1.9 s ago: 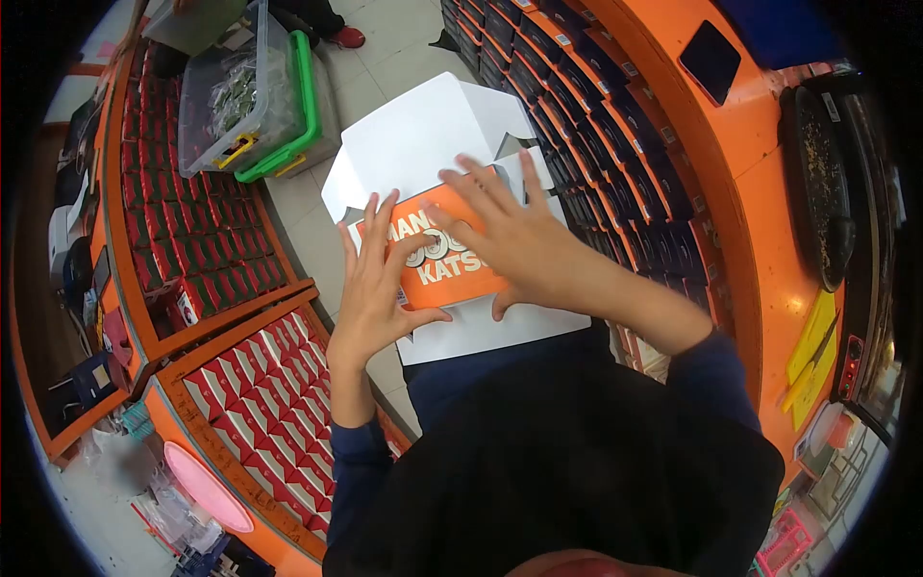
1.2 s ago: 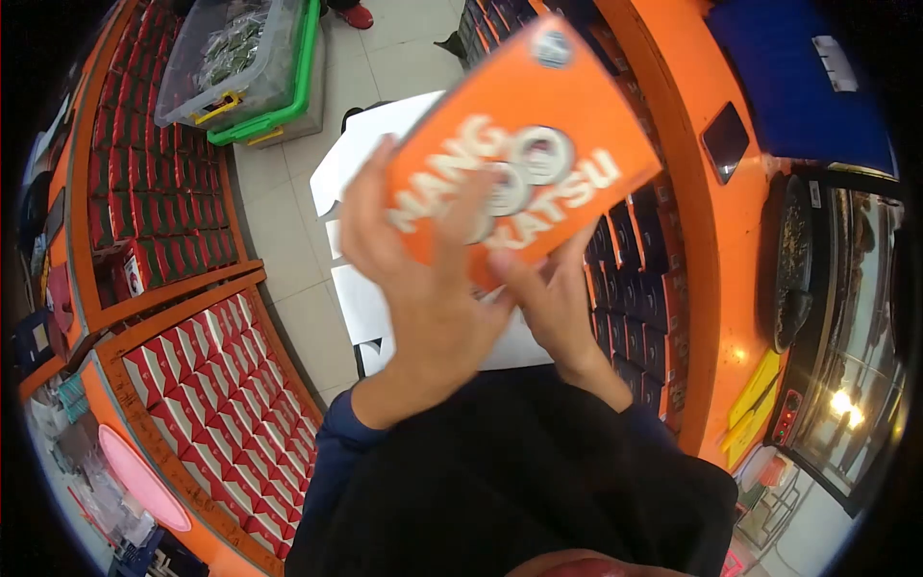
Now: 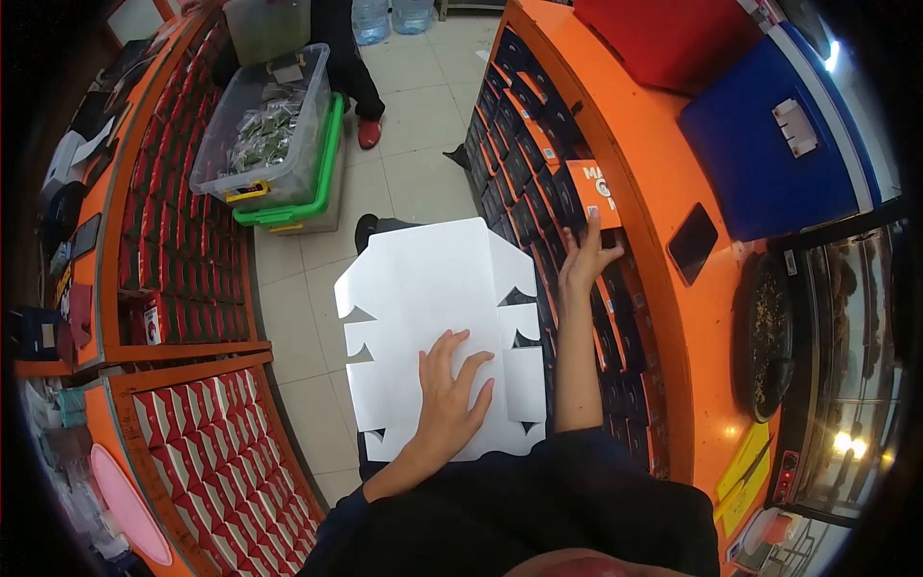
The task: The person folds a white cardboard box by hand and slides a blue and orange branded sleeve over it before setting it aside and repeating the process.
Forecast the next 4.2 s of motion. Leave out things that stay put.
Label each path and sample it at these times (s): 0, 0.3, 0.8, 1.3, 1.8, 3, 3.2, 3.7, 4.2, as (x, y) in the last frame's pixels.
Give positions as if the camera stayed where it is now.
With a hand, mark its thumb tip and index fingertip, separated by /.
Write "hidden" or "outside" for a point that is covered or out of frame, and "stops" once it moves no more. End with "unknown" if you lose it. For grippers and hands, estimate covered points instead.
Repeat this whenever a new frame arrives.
orange and navy Mang Katsu box: (588, 196) (581, 168) (585, 179) hidden hidden hidden hidden hidden hidden
orange and navy Mang Katsu box with white inside: (437, 317) (437, 317) (437, 317) (442, 347) (457, 365) (517, 322) (525, 371) (541, 352) (409, 297)
left hand: (487, 384)/(488, 359) (489, 383)/(491, 360) (545, 394)/(525, 342) (482, 407)/(484, 385) (485, 392)/(491, 384) (526, 412)/(526, 384) (450, 412)/(439, 391) (463, 425)/(337, 317) (457, 351)/(457, 306)
right hand: (594, 214)/(611, 226) (586, 183)/(595, 196) (587, 187)/(579, 197) (558, 386)/(548, 370) (512, 416)/(544, 353) (619, 429)/(613, 320) (615, 342)/(635, 263) (525, 413)/(549, 340) (486, 398)/(525, 349)

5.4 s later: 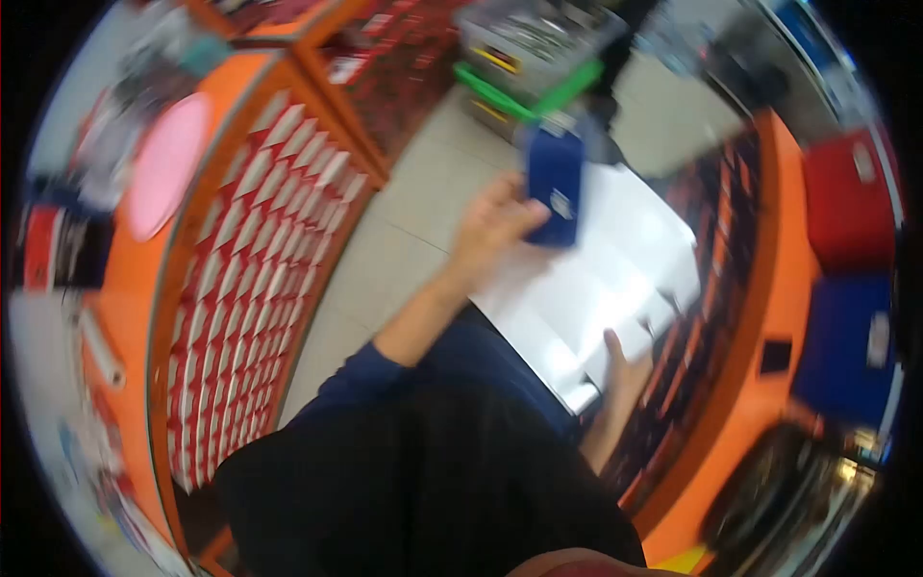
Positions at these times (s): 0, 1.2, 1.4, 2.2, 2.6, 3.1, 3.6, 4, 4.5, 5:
orange and navy Mang Katsu box with white inside: (555, 188) hidden hidden hidden (114, 555) outside (123, 564) (122, 563) (116, 557) (114, 556)

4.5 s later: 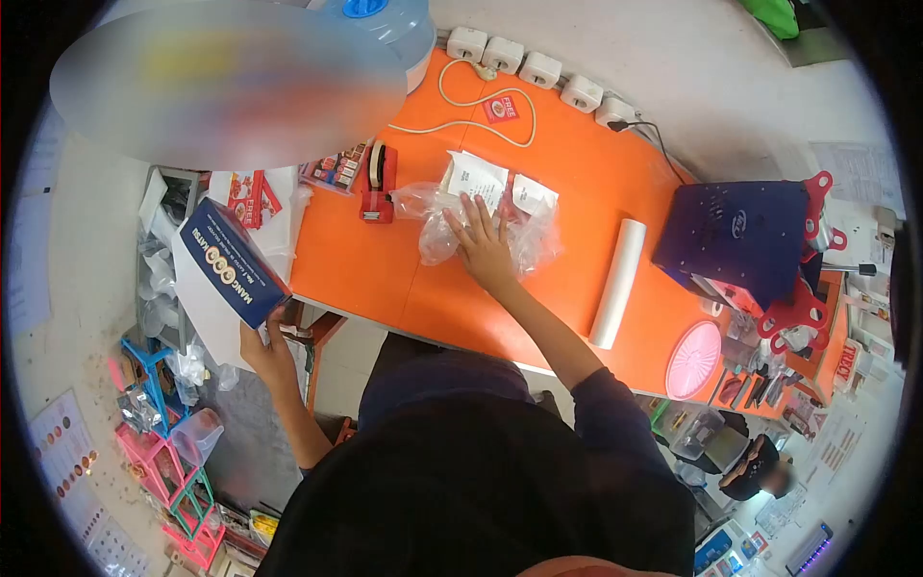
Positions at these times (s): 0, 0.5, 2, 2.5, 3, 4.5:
orange and navy Mang Katsu box with white inside: (228, 277) (229, 276) (206, 221) (206, 205) (201, 213) (211, 221)
clear plastic bag with red food box and receipt: (459, 209) (458, 206) (712, 87) (764, 198) (800, 156) hidden
left hand: (272, 312)/(266, 303) (274, 311)/(270, 298) (254, 252)/(244, 245) (255, 239)/(250, 230) (255, 247)/(256, 227) (254, 256)/(252, 241)
right hand: (460, 245)/(448, 210) (461, 244)/(447, 210) (845, 101)/(826, 63) (864, 185)/(868, 168) unknown

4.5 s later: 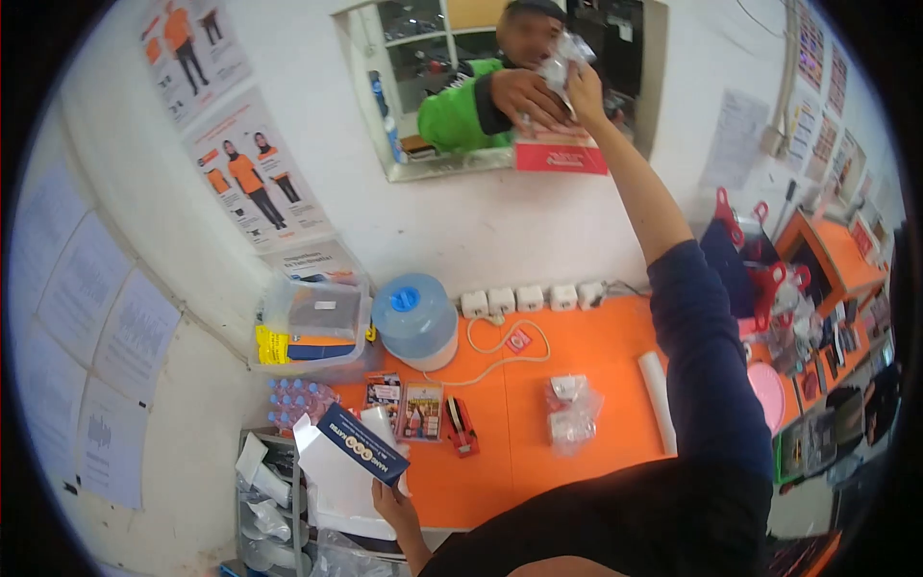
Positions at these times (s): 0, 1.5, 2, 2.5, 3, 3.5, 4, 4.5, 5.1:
orange and navy Mang Katsu box with white inside: (353, 459) (722, 570) outside outside (798, 544) (813, 524) (815, 519) (793, 552) outside
clear plastic bag with red food box and receipt: (560, 127) (791, 263) hidden hidden hidden hidden hidden hidden hidden
left hand: (393, 480)/(390, 470) (723, 531)/(735, 502) outside outside (806, 523)/(804, 521) (818, 512)/(818, 523) (814, 519)/(819, 511) (791, 550)/(802, 543) (779, 558)/(778, 560)
right hand: (569, 59)/(565, 65) outside/(770, 561) unknown

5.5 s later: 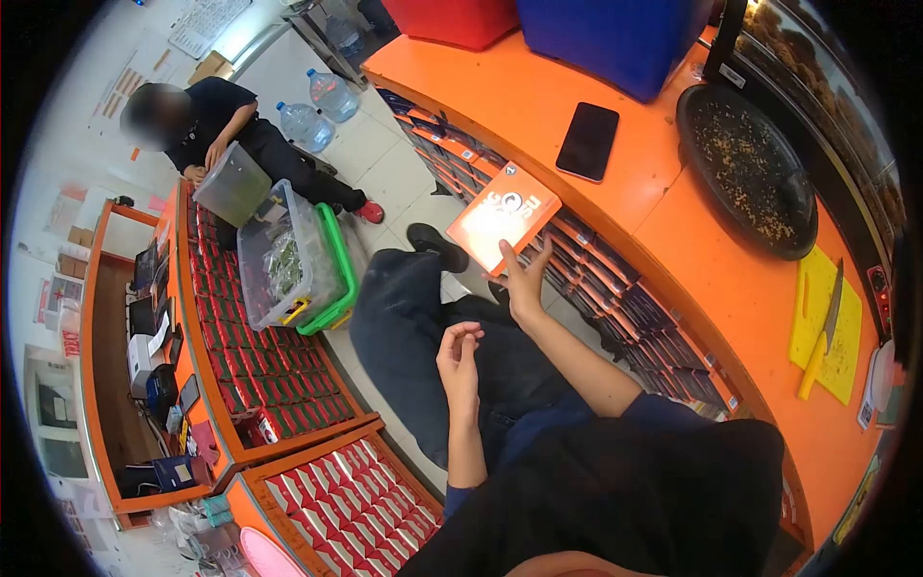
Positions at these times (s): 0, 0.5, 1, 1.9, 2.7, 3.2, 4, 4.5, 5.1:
orange and navy Mang Katsu box with white inside: (503, 219) (517, 213) (523, 188) hidden hidden hidden hidden hidden hidden
orange and navy Mang Katsu box with white inside: hidden hidden hidden hidden (439, 354) (432, 347) (401, 292) (392, 346) (383, 316)
stack of flat white box blanks: hidden hidden hidden outside (410, 363) (394, 432) stops
left hand: (470, 330)/(476, 325) (489, 219)/(475, 217) (518, 177)/(506, 177) (382, 308)/(382, 301) (417, 424)/(396, 405) (509, 338)/(472, 320) (477, 325)/(468, 312) (396, 381)/(362, 365) (379, 383)/(298, 355)
right hand: (503, 244)/(545, 232) (512, 232)/(541, 225) (533, 190)/(541, 193) outside (523, 348)/(504, 344) (555, 279)/(544, 273) (474, 335)/(481, 275) (397, 304)/(391, 277) (467, 367)/(436, 269)

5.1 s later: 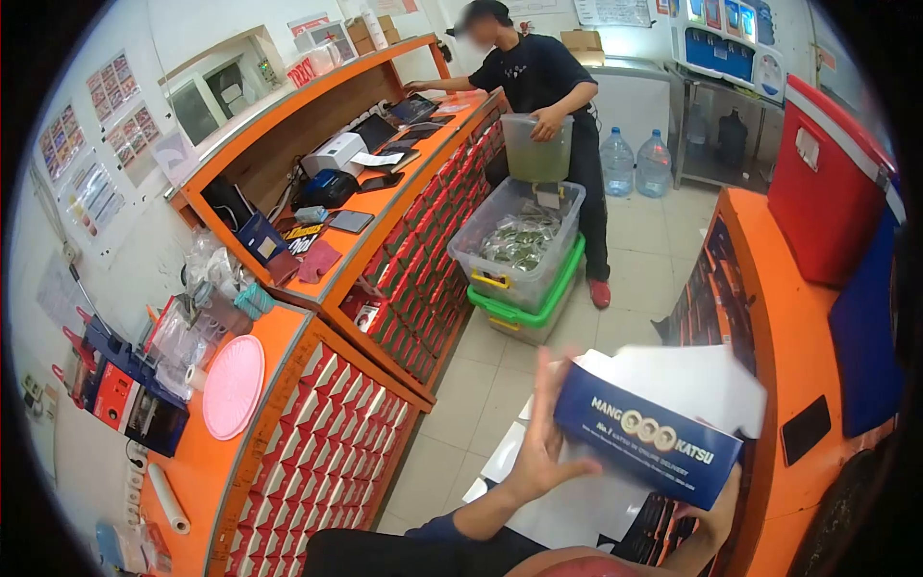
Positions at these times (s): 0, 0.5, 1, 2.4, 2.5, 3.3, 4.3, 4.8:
orange and navy Mang Katsu box with white inside: (656, 421) (577, 410) (577, 416) (585, 464) (586, 462) (593, 457) (586, 458) (686, 502)
left hand: (604, 464)/(549, 356) (573, 468)/(600, 430) (580, 475)/(589, 466) (518, 427)/(527, 395) (523, 434)/(533, 403) (528, 456)/(541, 424) (555, 493)/(595, 443) (642, 548)/(694, 489)
right hand: (668, 519)/(694, 423) (569, 488)/(578, 459) (616, 480)/(602, 450) (642, 459)/(651, 434) (646, 448)/(650, 433) (653, 470)/(643, 443) (583, 500)/(607, 436) (679, 517)/(688, 509)

